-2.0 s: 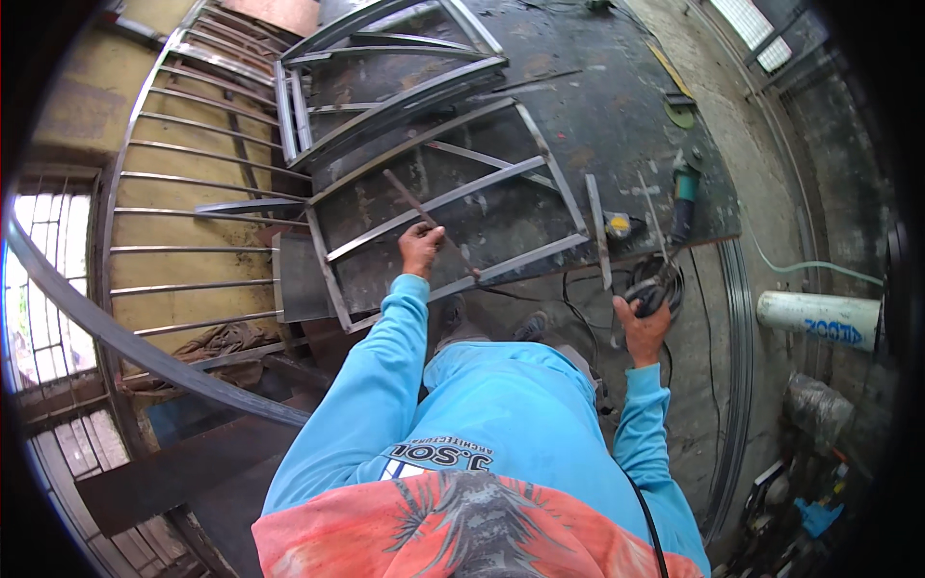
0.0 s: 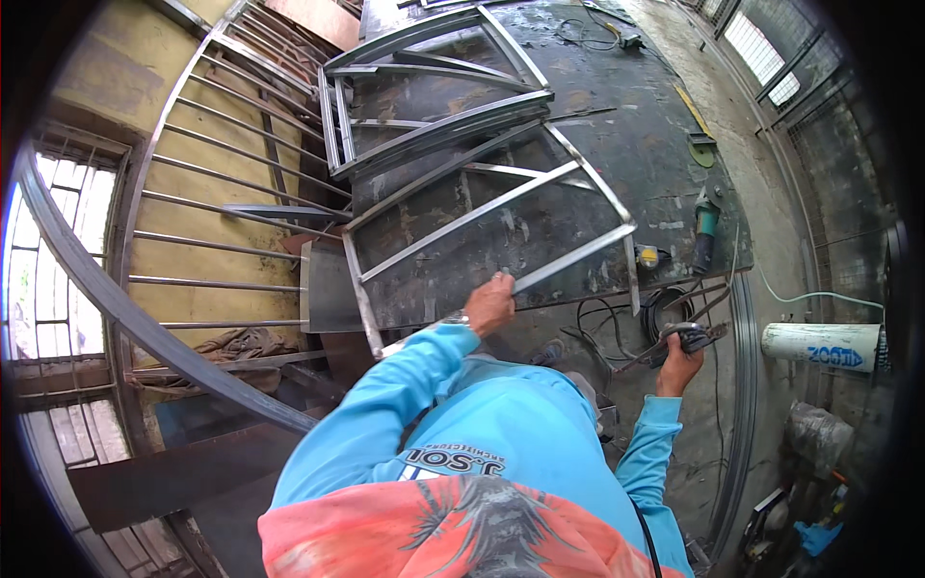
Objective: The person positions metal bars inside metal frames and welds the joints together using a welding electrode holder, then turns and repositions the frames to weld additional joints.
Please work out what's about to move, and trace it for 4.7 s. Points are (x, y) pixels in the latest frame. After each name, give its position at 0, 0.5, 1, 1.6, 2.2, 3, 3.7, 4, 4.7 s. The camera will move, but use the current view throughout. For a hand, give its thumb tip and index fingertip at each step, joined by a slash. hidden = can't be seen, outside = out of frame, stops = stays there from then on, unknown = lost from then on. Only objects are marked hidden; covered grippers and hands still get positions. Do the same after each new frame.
welding electrode holder: (697, 338) (693, 330) (669, 349) (627, 274) (600, 288) (673, 318) (672, 312) (672, 318) (682, 316)
bent rusty metal strip on a cable: (676, 327) (672, 318) (681, 330) (623, 273) (574, 273) (499, 292) (518, 302) (521, 271) (607, 270)
narrow metal frame with middle bar and short brace: (477, 217) (463, 220) (501, 229) (487, 219) (495, 216) stops
left hand: (512, 298)/(506, 284) (448, 140)/(422, 133) (494, 165)/(487, 156) (500, 232)/(496, 222) (563, 316)/(566, 308) (525, 307)/(526, 304) (532, 315)/(533, 317) (542, 297)/(544, 295) (587, 311)/(590, 309)
right hand: (671, 332)/(678, 327) (668, 324)/(675, 322) (651, 346)/(659, 342) (608, 296)/(615, 290) (580, 296)/(587, 292) (654, 317)/(657, 314) (651, 309)/(655, 308) (654, 316)/(659, 315) (664, 317)/(672, 315)

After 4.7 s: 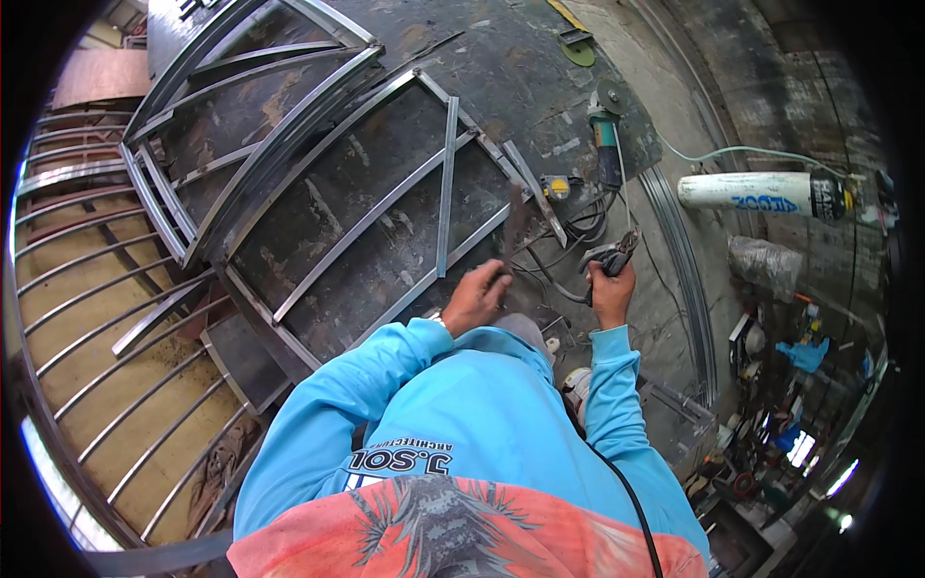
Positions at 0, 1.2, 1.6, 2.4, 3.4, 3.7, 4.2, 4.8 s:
welding electrode holder: (613, 260) (528, 118) (531, 124) (543, 137) stops
bent rusty metal strip on a cable: (513, 231) (491, 189) (498, 206) (565, 125) (559, 110) (481, 139) (465, 170) (469, 174)
narrow metal frame with middle bar and short brace: (370, 217) (370, 217) (370, 217) (370, 217) (342, 237) (290, 271) (134, 48) (223, 13)
left hand: (508, 283)/(510, 279) (509, 223)/(507, 212) (518, 232)/(515, 222) (470, 230)/(458, 218) (340, 328)/(314, 340) (214, 348)/(188, 363) (98, 107)/(85, 147) (206, 50)/(201, 49)
right hand: (591, 258)/(599, 253) (529, 137)/(533, 110) (537, 136)/(534, 115) (537, 172)/(546, 178) (536, 150)/(537, 156) (482, 174)/(491, 175) (480, 200)/(484, 197) (491, 212)/(495, 212)

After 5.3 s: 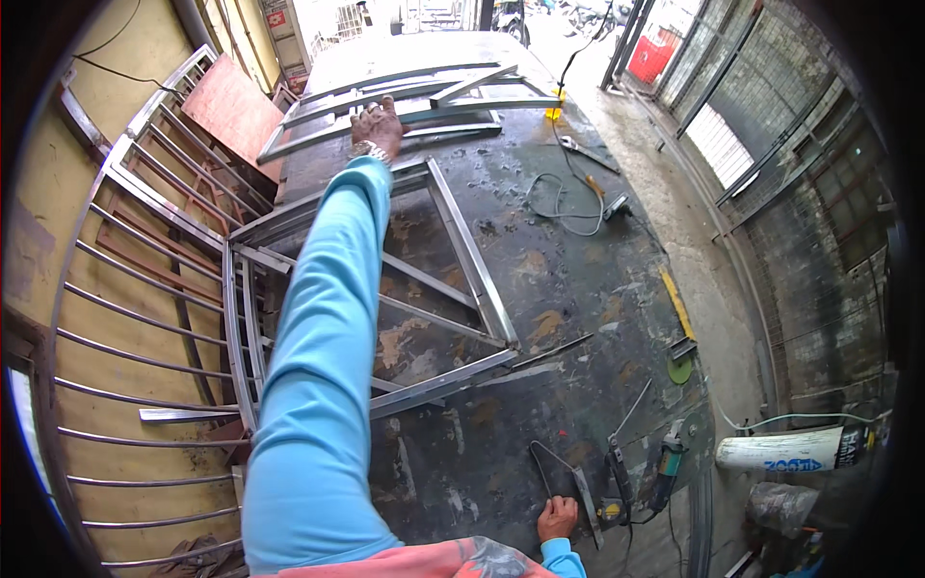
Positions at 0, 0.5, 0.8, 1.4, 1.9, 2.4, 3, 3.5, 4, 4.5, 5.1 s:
bent rusty metal strip on a cable: (543, 477) (543, 476) (544, 474) (549, 508) stops
narrow metal frame with middle bar and short brace: (405, 104) (392, 136) stops
wide metal frame with long diagonal brace: (390, 301) (390, 301) (390, 301) (390, 301) (390, 301) (390, 301) (359, 286) (353, 315) (343, 371) (345, 379) (353, 419)
left hand: (396, 128)/(394, 107) (404, 365)/(389, 339) (423, 518)/(416, 500) outside/(398, 577) (420, 561)/(415, 554) (355, 430)/(343, 412) (349, 390)/(347, 379) (359, 430)/(353, 418) (359, 480)/(358, 471) (362, 485)/(357, 475) (367, 524)/(363, 514)
right hand: (547, 503)/(550, 505) (548, 496)/(552, 498) (546, 486)/(554, 484) (533, 543)/(537, 536) (554, 549)/(557, 544) (518, 575)/(524, 571) outside outside (526, 565)/(529, 564) stops

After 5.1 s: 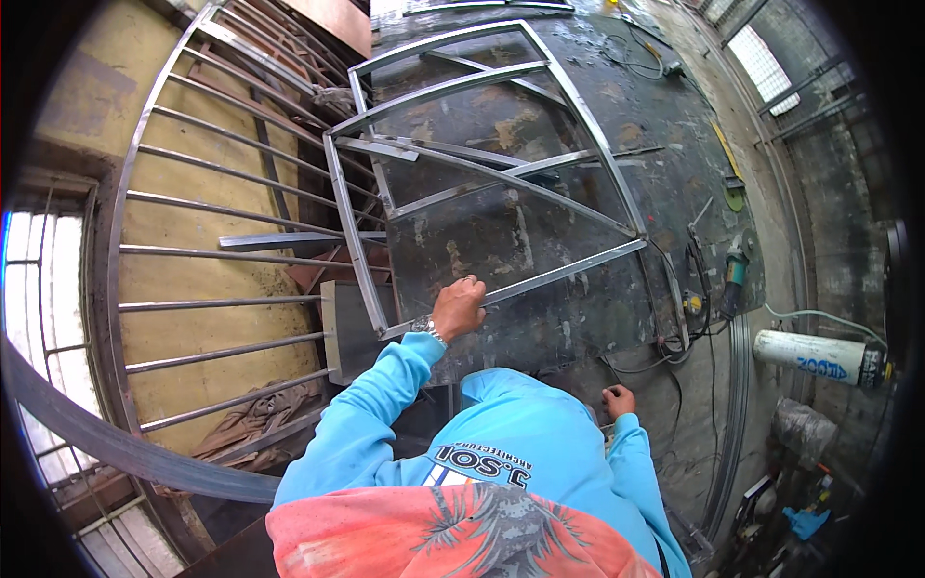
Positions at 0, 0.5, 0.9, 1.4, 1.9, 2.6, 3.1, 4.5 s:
wide metal frame with long diagonal brace: (484, 176) (497, 179) (496, 184) (497, 184) (499, 186) (501, 260) (497, 259) (489, 254)
left hand: (479, 309)/(477, 296) (483, 309)/(485, 295) (489, 306)/(498, 288) (506, 308)/(499, 300) (502, 303)/(499, 300) (509, 385)/(505, 376) (506, 378)/(505, 372) (368, 266)/(364, 269)
right hand: (603, 390)/(605, 390) (598, 391)/(600, 392) (592, 403)/(595, 404) (593, 398)/(594, 401) (596, 399)/(597, 401) (630, 350)/(633, 351) (636, 318)/(639, 318) (622, 264)/(629, 265)

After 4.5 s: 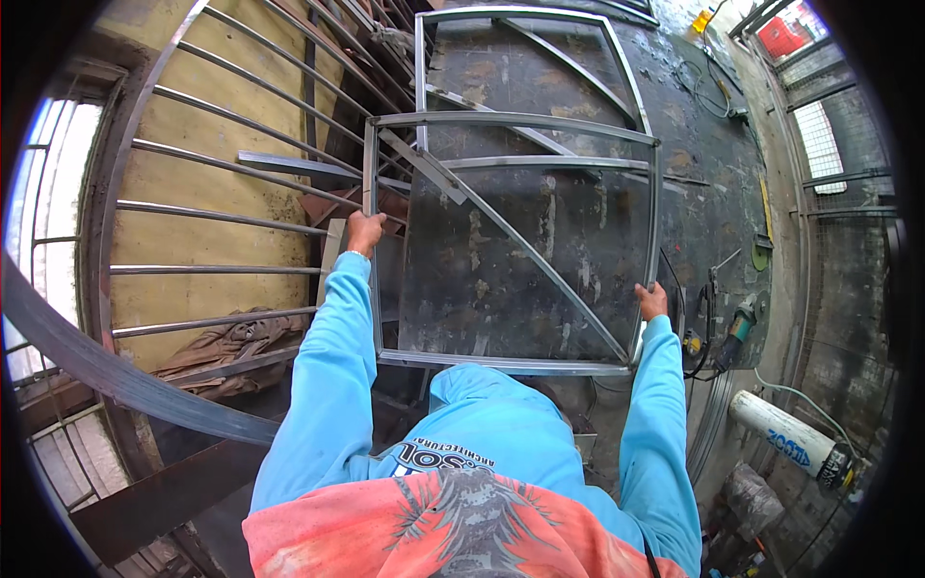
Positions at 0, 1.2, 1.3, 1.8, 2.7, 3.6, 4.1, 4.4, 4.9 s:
welding electrode holder: (713, 298) (713, 298) (713, 298) (713, 298) (713, 298) (712, 302) (750, 328) (761, 366) (749, 397)
wide metal frame with long diagonal brace: (512, 234) (516, 300) (510, 314) (511, 293) (532, 303) (525, 293) (557, 311) (569, 315) (562, 310)
left hand: (385, 212)/(380, 214) (349, 251)/(346, 256) (359, 269)/(356, 272) (376, 260)/(372, 266) (368, 295)/(359, 292) (410, 303)/(393, 281) (564, 335)/(569, 318) (586, 339)/(591, 330) (651, 328)/(651, 326)
right hand: (636, 283)/(643, 286) (645, 319)/(651, 325) (633, 326)/(640, 328) (627, 317)/(638, 313) (624, 390)/(621, 382) (693, 313)/(711, 303) (725, 329)/(734, 320) (738, 366)/(741, 355) (727, 399)/(727, 395)

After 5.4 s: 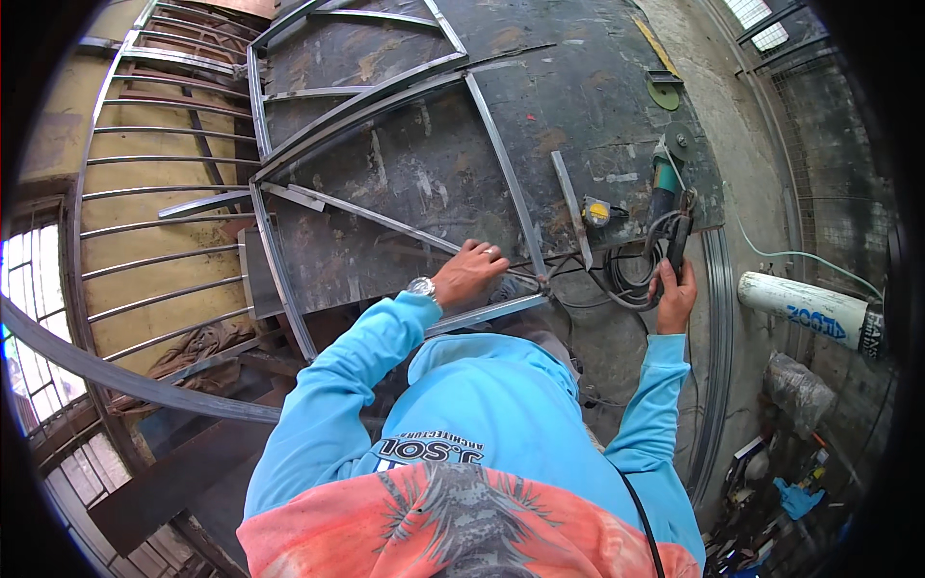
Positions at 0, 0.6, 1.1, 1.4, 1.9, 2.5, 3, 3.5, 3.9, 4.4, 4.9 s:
welding electrode holder: (678, 238) (688, 269) (721, 258) (681, 177) (663, 178) (634, 193) (642, 189) (617, 184) (587, 159) (520, 109) (494, 105)
bent rusty metal strip on a cable: (499, 269) (542, 301) (549, 318) stops
left hand: (490, 276)/(502, 266) (561, 342)/(568, 332) (492, 221)/(492, 207) (530, 347)/(539, 337) outside/(478, 539) outside outside unknown
right hand: (664, 258)/(665, 254) (669, 283)/(670, 272) (698, 269)/(692, 255) (670, 209)/(655, 199) (643, 207)/(631, 200) (626, 217)/(616, 214) (626, 204)/(618, 199) (613, 205)/(608, 199) (595, 188)/(589, 181) (516, 165)/(551, 138) (496, 158)/(526, 137)

